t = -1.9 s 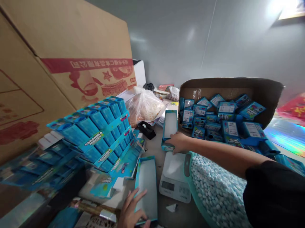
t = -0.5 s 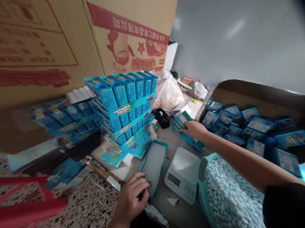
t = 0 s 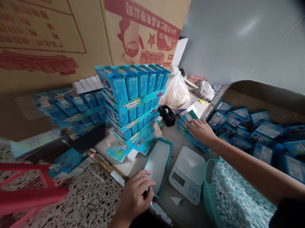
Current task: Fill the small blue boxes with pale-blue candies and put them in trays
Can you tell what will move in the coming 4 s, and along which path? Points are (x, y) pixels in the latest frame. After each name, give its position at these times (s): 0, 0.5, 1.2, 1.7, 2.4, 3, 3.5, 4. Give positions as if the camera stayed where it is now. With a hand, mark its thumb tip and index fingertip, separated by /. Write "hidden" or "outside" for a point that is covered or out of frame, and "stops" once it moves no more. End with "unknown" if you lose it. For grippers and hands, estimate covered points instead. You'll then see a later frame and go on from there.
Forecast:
stack of empty blue cardboard trays: (192, 129) (191, 129) (192, 128) (200, 129) stops
small blue candy box: hidden hidden hidden hidden hidden hidden (261, 168) (274, 176)
left hand: (149, 184)/(155, 186) (148, 183)/(154, 186) (146, 181)/(153, 178) (148, 180)/(155, 188) (166, 127)/(164, 86) (230, 200)/(236, 190) outside outside
right hand: (189, 128)/(186, 122) (185, 131)/(188, 117) (190, 137)/(194, 128) (252, 218)/(231, 194) (259, 216)/(249, 209) (271, 216)/(263, 198) (270, 184)/(254, 159) (277, 190)/(271, 164)

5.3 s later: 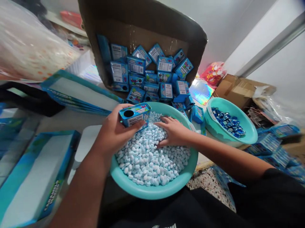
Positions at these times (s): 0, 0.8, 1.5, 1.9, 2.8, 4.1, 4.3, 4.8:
small blue candy box: (135, 117) (142, 116) (143, 119) (145, 123) stops
handful of pale-blue candies: hidden (155, 133) (152, 98) (151, 103) (154, 108) (150, 119) hidden hidden
left hand: (145, 121)/(134, 108) (147, 122)/(143, 109) (148, 124)/(148, 109) (152, 126)/(153, 114) (153, 128)/(152, 114) (152, 126)/(151, 106) (151, 127)/(151, 107) (152, 124)/(150, 111)
right hand: (157, 148)/(153, 123) (156, 142)/(149, 132) (135, 94)/(141, 91) (139, 90)/(146, 91) (144, 98)/(152, 97) (147, 90)/(138, 120) (142, 98)/(128, 120) (150, 110)/(150, 112)

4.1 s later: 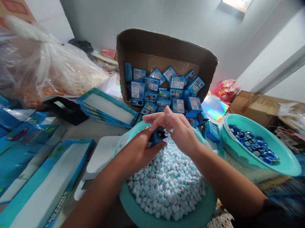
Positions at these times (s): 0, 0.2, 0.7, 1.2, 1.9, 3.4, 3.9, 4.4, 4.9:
small blue candy box: (159, 136) (158, 136) (159, 135) (157, 138) (153, 127) (160, 136) (158, 137) (157, 135) (156, 137)
left hand: (166, 141)/(166, 120) (165, 141)/(165, 121) (166, 138)/(164, 124) (166, 140)/(166, 125) (158, 131)/(153, 117) (163, 139)/(159, 125) (164, 139)/(165, 130) (164, 140)/(166, 127) (164, 139)/(165, 125)
right hand: (167, 104)/(154, 133) (162, 111)/(145, 132) (165, 124)/(164, 126) (161, 129)/(158, 134) (167, 129)/(164, 126) (163, 113)/(161, 110) (156, 119)/(156, 115) (154, 124)/(154, 120) (154, 124)/(154, 122)

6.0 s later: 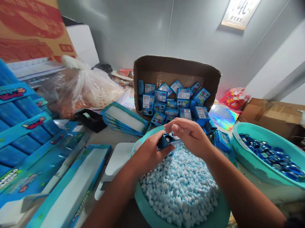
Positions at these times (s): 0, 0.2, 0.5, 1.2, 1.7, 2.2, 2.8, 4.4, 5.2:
left hand: (174, 146)/(172, 134) (175, 146)/(172, 131) (174, 146)/(173, 132) (171, 142)/(161, 136) (170, 141)/(163, 139) unknown
right hand: (171, 126)/(165, 131) (175, 122)/(176, 130) (174, 131)/(174, 136) (171, 134)/(167, 136) (168, 132)/(166, 132) (174, 121)/(172, 126) (175, 161)/(167, 147) (161, 133)/(159, 130) (172, 121)/(165, 129)

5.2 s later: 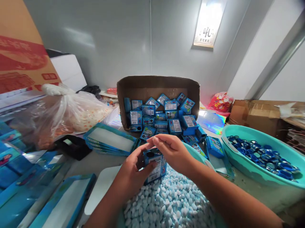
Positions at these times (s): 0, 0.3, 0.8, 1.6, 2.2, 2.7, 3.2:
small blue candy box: (155, 165) (155, 164) (156, 166) (104, 150) (105, 185) stops
left hand: (156, 159)/(151, 144) (156, 160)/(151, 145) (156, 162)/(154, 147) (109, 149)/(103, 147) (59, 171)/(71, 169) (50, 172)/(67, 165) (48, 174)/(87, 161)
right hand: (153, 138)/(147, 147) (162, 146)/(162, 151) (154, 150)/(152, 159) (146, 166)/(144, 155) (154, 180)/(152, 180) (147, 161)/(148, 161) (120, 165)/(121, 164)

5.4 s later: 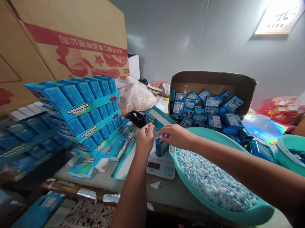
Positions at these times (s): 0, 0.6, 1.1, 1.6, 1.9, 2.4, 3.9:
small blue candy box: (162, 146) (162, 146) (162, 146) (162, 146) (162, 146) (177, 119) (193, 134)
left hand: (153, 123)/(155, 125) (151, 120)/(156, 125) (152, 123)/(153, 124) (201, 168)/(204, 166) (183, 149)/(183, 139) (185, 122)/(176, 117) (198, 135)/(195, 129)
right hand: (161, 139)/(156, 138) (194, 154)/(191, 154) (196, 154)/(196, 156) (195, 153)/(194, 151) (196, 156)/(191, 147) (199, 151)/(197, 149) (195, 110)/(194, 113)

